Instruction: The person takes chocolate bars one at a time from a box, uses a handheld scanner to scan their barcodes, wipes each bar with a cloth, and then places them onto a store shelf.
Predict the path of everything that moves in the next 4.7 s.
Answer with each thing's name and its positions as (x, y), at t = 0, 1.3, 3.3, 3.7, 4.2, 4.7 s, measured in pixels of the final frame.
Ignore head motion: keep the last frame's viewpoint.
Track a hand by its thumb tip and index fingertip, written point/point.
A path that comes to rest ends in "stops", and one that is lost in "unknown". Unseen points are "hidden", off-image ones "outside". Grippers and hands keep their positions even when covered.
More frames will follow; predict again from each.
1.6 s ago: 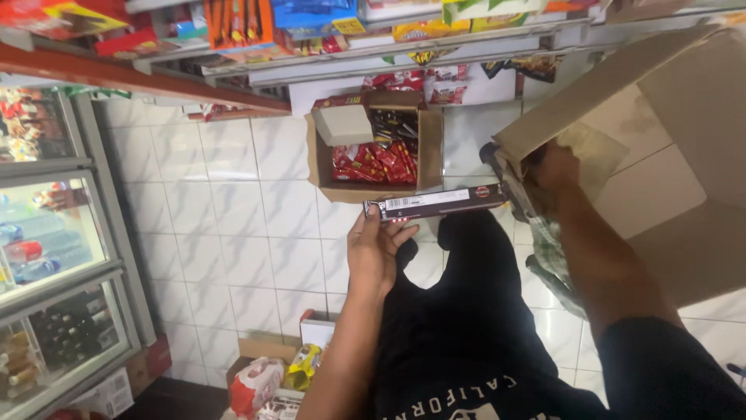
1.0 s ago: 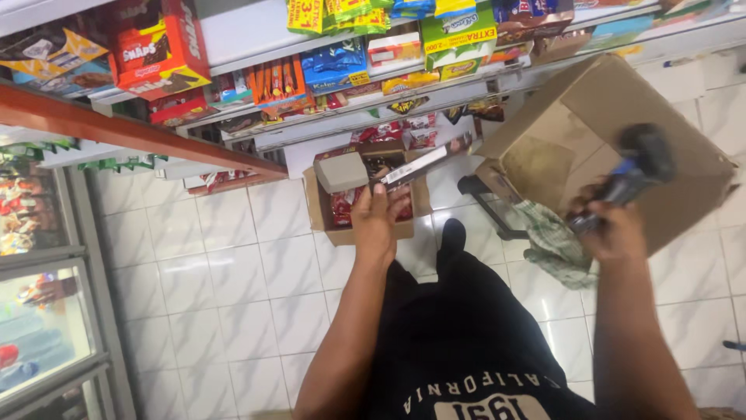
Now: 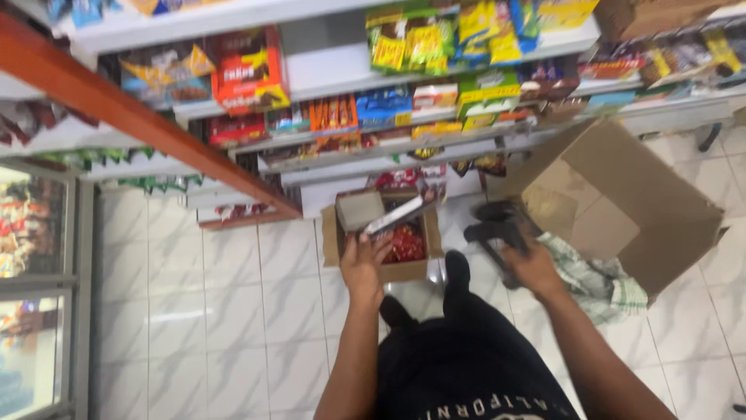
brown chocolate wafer bar: (397, 215) (421, 82) hidden hidden hidden hidden
black handheld barcode scanner: (499, 243) (536, 214) (539, 218) hidden hidden hidden
left hand: (366, 236)/(371, 227) (422, 164)/(409, 148) outside (448, 210)/(449, 209) (405, 299)/(412, 300) (416, 300)/(419, 302)
right hand: (505, 251)/(509, 242) (534, 213)/(527, 218) (537, 207)/(538, 213) (487, 191)/(484, 194) (420, 294)/(425, 297) (407, 254)/(411, 256)

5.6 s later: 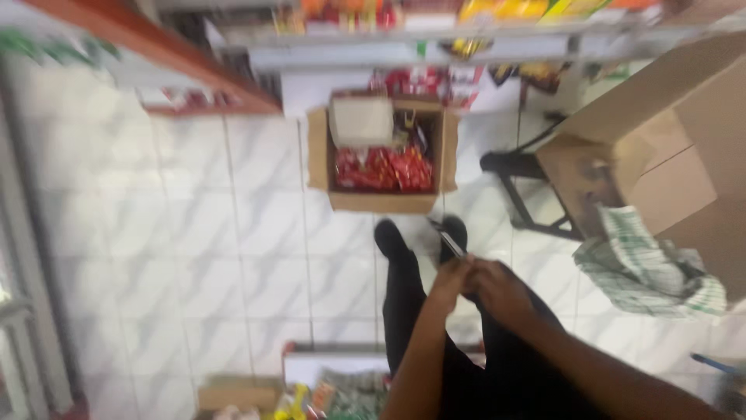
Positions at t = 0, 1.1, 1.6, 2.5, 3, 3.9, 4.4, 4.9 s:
brown chocolate wafer bar: (452, 245) (699, 254) outside (598, 352) (525, 315) (461, 377) (404, 329) (343, 347)
green and white checked cloth: (643, 271) outside outside (628, 279) (468, 290) (456, 356) outside outside
left hand: (464, 260)/(474, 264) (694, 298)/(688, 297) outside (587, 413)/(571, 341) (510, 353)/(510, 338) (436, 335)/(433, 325) (351, 301)/(362, 303) (279, 337)/(293, 321)
right hand: (476, 287)/(470, 281) outside outside (636, 236)/(619, 231) (542, 254)/(523, 255) (444, 317)/(438, 317) (442, 357)/(429, 338) (414, 372)/(403, 353)

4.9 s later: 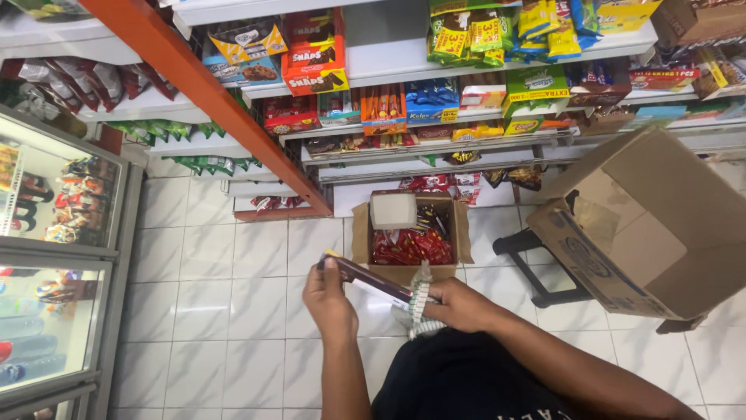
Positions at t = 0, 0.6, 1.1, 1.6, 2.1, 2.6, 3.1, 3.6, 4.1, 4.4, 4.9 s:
brown chocolate wafer bar: (375, 283) (388, 285) (435, 247) (558, 242) (601, 237) (596, 266) (615, 250) (605, 216) (544, 200) stops
black handheld barcode scanner: (571, 201) (571, 201) (571, 201) (571, 201) (571, 201) (581, 199) (626, 204) (661, 208) (644, 229) (593, 241) (593, 248)
green and white checked cloth: (421, 303) (431, 296) (526, 296) (706, 262) (744, 282) stops
left hand: (343, 262)/(349, 261) (365, 271)/(368, 268) (415, 223)/(419, 222) (542, 214)/(543, 217) (596, 231)/(587, 229) (586, 261)/(575, 257) (605, 244)/(601, 243) (590, 199)/(588, 196) (541, 182)/(540, 177) (543, 190)/(543, 183) (548, 195)/(545, 188)
right hand: (419, 307)/(412, 303) (431, 316)/(422, 306) (543, 312)/(539, 316) outside (582, 207)/(588, 211) (561, 199)/(590, 192) (627, 201)/(634, 202) (678, 210)/(683, 209) (661, 267)/(640, 242) (622, 277)/(603, 260) (618, 281)/(597, 256)

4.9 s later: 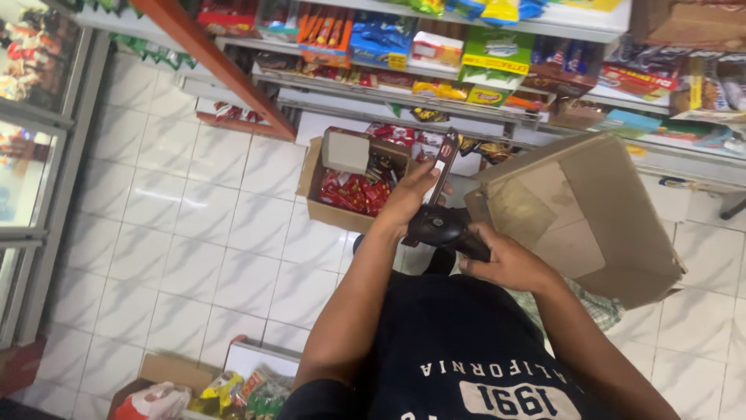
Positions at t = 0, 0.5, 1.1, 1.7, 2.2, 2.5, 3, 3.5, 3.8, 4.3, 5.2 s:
brown chocolate wafer bar: (435, 181) (423, 223) (403, 154) (421, 7) outside outside outside outside outside stops
black handheld barcode scanner: (449, 231) (545, 243) (521, 250) hidden hidden hidden hidden hidden hidden hidden hidden
left hand: (437, 172)/(445, 164) (433, 195)/(436, 197) (413, 155)/(403, 141) (414, 35)/(413, 34) outside outside outside outside outside outside outside
right hand: (464, 266)/(463, 240) (533, 249)/(537, 260) (517, 244)/(516, 249) (480, 143)/(468, 137) (403, 10)/(398, 28) outside outside (450, 75)/(440, 82) (464, 105)/(453, 111) (445, 101)/(436, 107) (414, 90)/(409, 94)

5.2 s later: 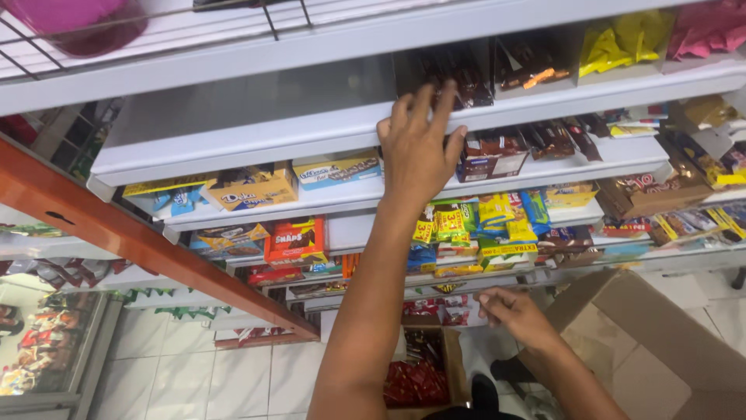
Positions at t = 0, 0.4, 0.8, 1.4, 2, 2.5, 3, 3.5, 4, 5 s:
brown chocolate wafer bar: hidden hidden hidden hidden hidden hidden outside (467, 383) (481, 372) (501, 379)
green and white checked cloth: outside outside outside outside outside outside outside outside outside (484, 346)
left hand: (462, 132)/(446, 91) (467, 132)/(458, 92) (478, 133)/(467, 87) (468, 412)/(456, 410) outside outside outside (468, 380)/(475, 375) (483, 379)/(486, 365) (509, 379)/(508, 382)
right hand: (485, 300)/(478, 302) (475, 314)/(468, 317) (503, 332)/(494, 336) outside outside (433, 386)/(436, 378) outside outside/(607, 394) outside/(633, 418) (507, 346)/(497, 347)

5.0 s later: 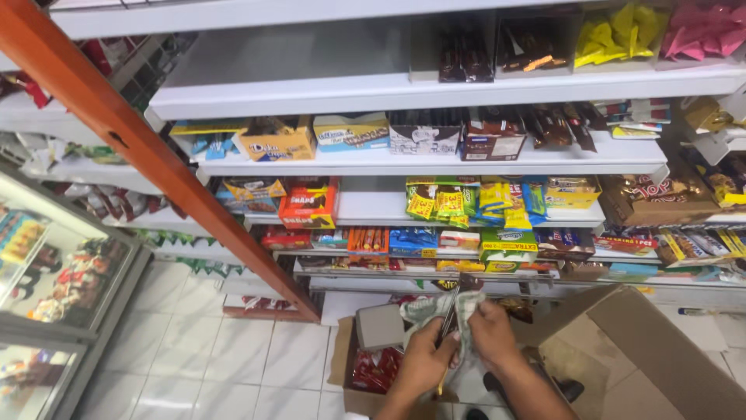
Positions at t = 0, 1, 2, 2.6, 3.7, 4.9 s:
brown chocolate wafer bar: (450, 333) (442, 282) (428, 213) (396, 250) (483, 302) (588, 341)
green and white checked cloth: (449, 317) (470, 315) (466, 322) (440, 366) outside (501, 378)
left hand: (457, 333)/(456, 337) (406, 254)/(410, 242) (434, 217)/(443, 211) (387, 254)/(408, 247) (492, 316)/(501, 309) (566, 415)/(557, 402)
right hand: (465, 313)/(456, 312) (447, 269)/(441, 265) (443, 281)/(435, 272) (412, 310)/(403, 305) (568, 402)/(558, 400) (585, 366)/(576, 353)

